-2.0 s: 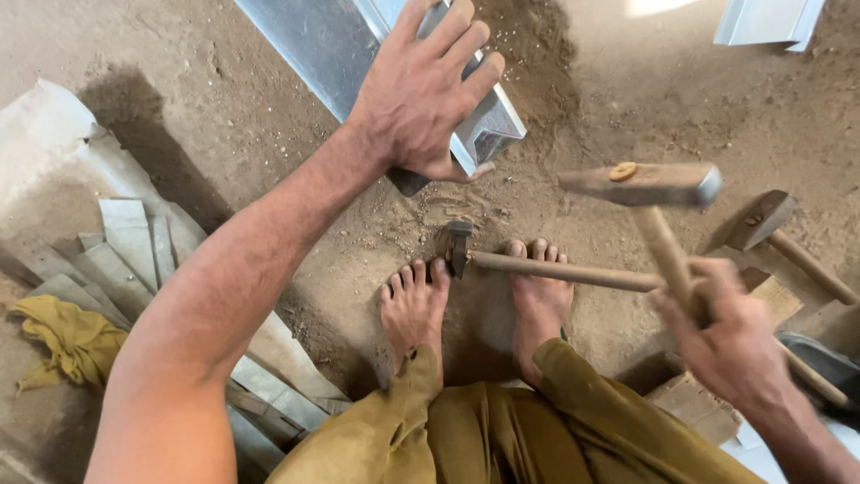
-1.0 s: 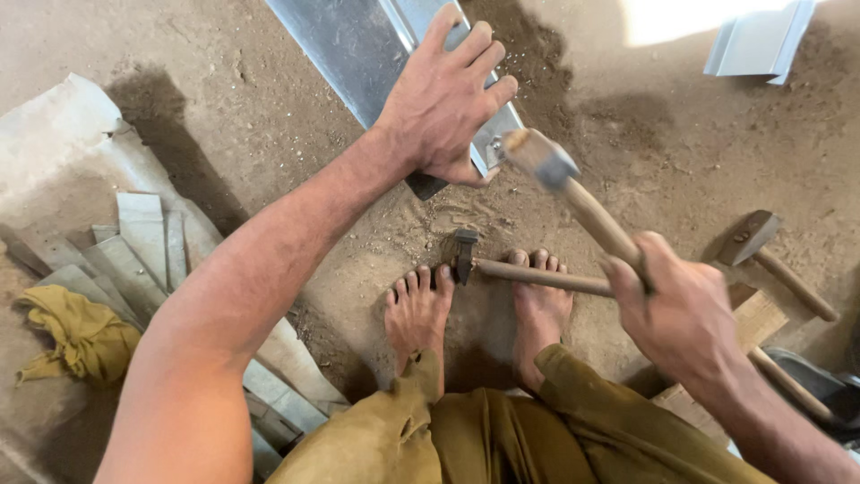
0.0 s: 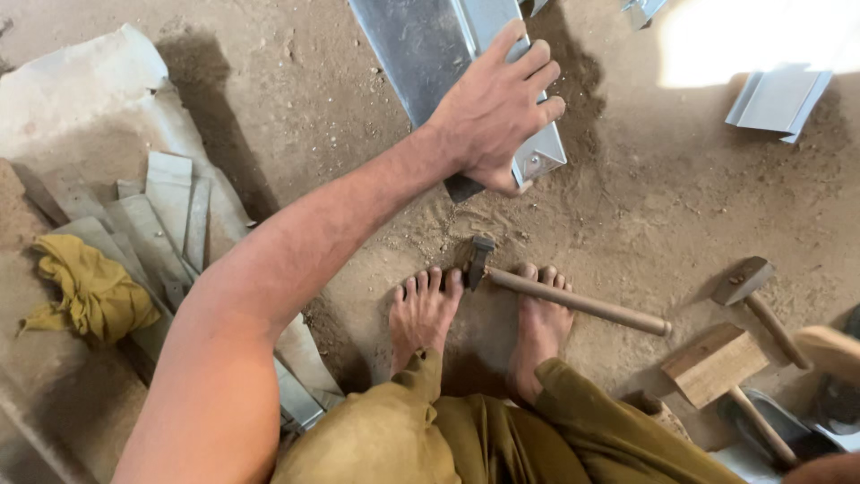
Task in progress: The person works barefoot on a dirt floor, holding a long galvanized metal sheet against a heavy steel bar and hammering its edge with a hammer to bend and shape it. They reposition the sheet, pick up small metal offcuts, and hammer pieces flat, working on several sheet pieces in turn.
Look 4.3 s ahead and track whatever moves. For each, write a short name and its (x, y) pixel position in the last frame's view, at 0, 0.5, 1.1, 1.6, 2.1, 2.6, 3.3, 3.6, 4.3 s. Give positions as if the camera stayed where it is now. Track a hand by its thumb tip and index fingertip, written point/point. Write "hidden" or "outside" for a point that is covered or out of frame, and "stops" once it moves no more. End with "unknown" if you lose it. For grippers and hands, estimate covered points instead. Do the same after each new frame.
galvanized metal channel: (500, 67) (497, 49) outside outside (423, 6) outside outside outside outside
long-handled cross-peen hammer: (830, 352) (720, 258) (739, 252) stops
small square-faced hammer: (559, 297) (559, 297) (561, 275) (556, 194) (533, 212) (544, 315) stops
left hand: (518, 183)/(537, 102) (513, 191)/(555, 103) (471, 93)/(475, 31) (561, 29)/(467, 45) (568, 20)/(466, 46) (343, 74)/(267, 23) outside outside outside
right hand: (744, 325)/(751, 317) (713, 285)/(741, 270) (543, 283)/(557, 255) (531, 198)/(534, 177) (518, 227)/(530, 172) (518, 242)/(519, 211) outside outside outside

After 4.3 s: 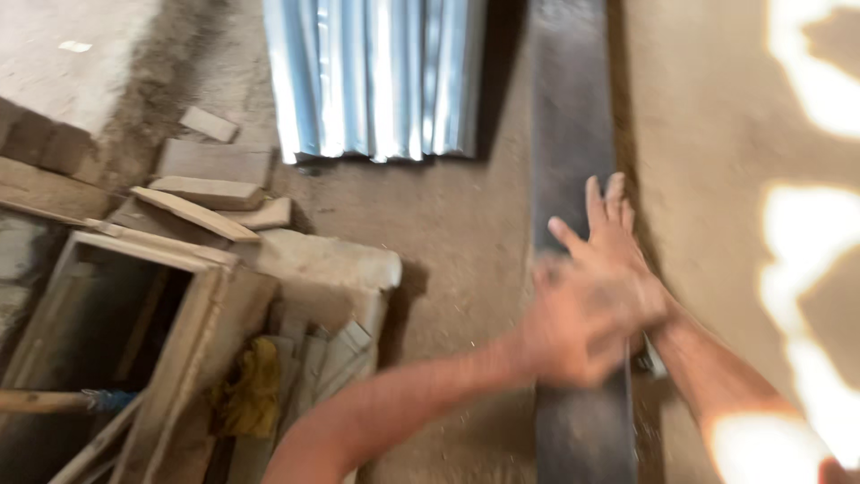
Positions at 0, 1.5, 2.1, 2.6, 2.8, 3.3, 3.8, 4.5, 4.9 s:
galvanized metal channel: hidden (566, 298) (549, 338) (561, 354) (560, 359) (548, 351) (549, 356) (562, 372) (559, 374)
small metal corner piece: hidden hidden (665, 391) outside outside outside outside (564, 474) outside
left hand: (611, 341)/(636, 312) outside/(595, 472) (528, 456)/(593, 451) (537, 476)/(598, 451) (536, 473)/(597, 455) (567, 467)/(574, 453) outside/(576, 472) outside/(565, 443) (576, 483)/(570, 442)
right hand: (546, 232)/(592, 179) outside (661, 418)/(670, 415) outside outside outside outside outside outside

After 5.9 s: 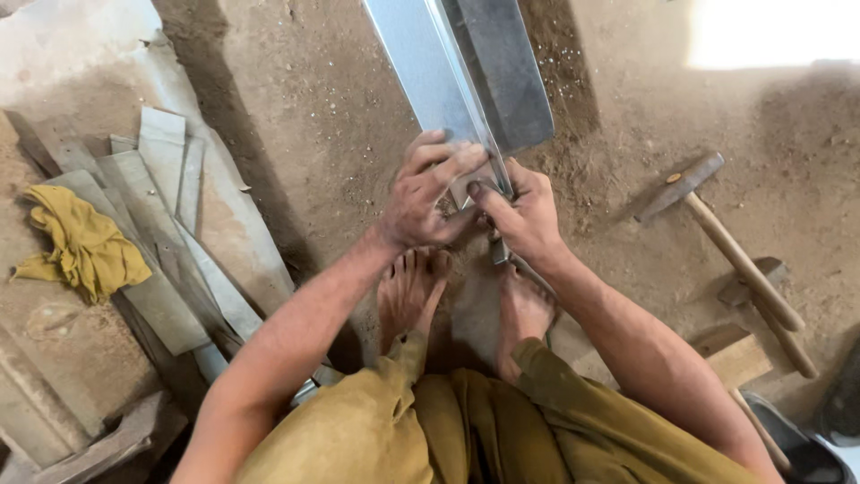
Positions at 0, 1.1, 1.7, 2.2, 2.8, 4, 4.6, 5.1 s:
galvanized metal channel: (437, 87) (428, 91) (415, 92) (429, 86) (432, 72) (449, 64) (467, 26) (467, 26)
long-handled cross-peen hammer: (728, 245) (728, 245) (734, 250) (646, 264) (568, 228) (619, 265) (661, 276) (661, 276)
small metal corner piece: (466, 195) (467, 184) (454, 179) (468, 171) (470, 171) (484, 158) (494, 120) (494, 120)
left hand: (489, 202)/(478, 149) (490, 194)/(467, 134) (469, 183)/(449, 131) (480, 177)/(462, 134) (479, 179)/(466, 123) (494, 173)/(482, 121) (475, 210)/(470, 181) (377, 382)/(370, 375)
right hand: (480, 188)/(479, 179) (547, 185)/(547, 177) (659, 209)/(700, 185) (633, 301)/(651, 304) (585, 266)/(605, 272) (609, 294)/(627, 288) (551, 226)/(559, 204) (477, 281)/(474, 279)

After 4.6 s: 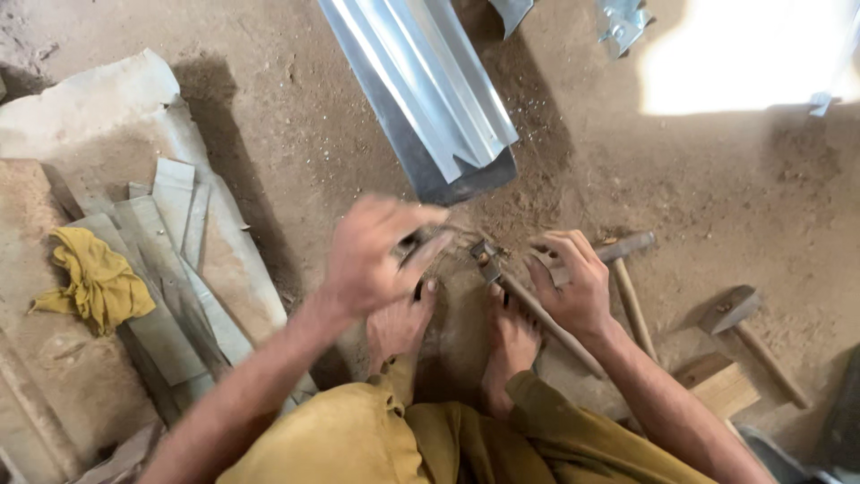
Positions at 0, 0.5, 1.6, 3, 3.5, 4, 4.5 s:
galvanized metal channel: (423, 81) (423, 81) (423, 81) (423, 81) (423, 81) (441, 70) (515, 112)
small square-faced hammer: (537, 313) (537, 313) (537, 313) (490, 314) (534, 324) stops
small metal corner piece: (464, 168) (464, 168) (464, 168) (464, 168) (464, 168) (490, 155) hidden
left hand: (451, 243)/(446, 217) (366, 413)/(359, 406) outside (500, 231)/(509, 232) (445, 172)/(465, 133) (462, 121)/(443, 69) (556, 88)/(495, 79)
right hand: (528, 258)/(534, 237) (456, 309)/(452, 307) (523, 253)/(518, 238) (503, 336)/(492, 307) (560, 289)/(559, 275) (479, 179)/(512, 112) (527, 150)/(516, 141)

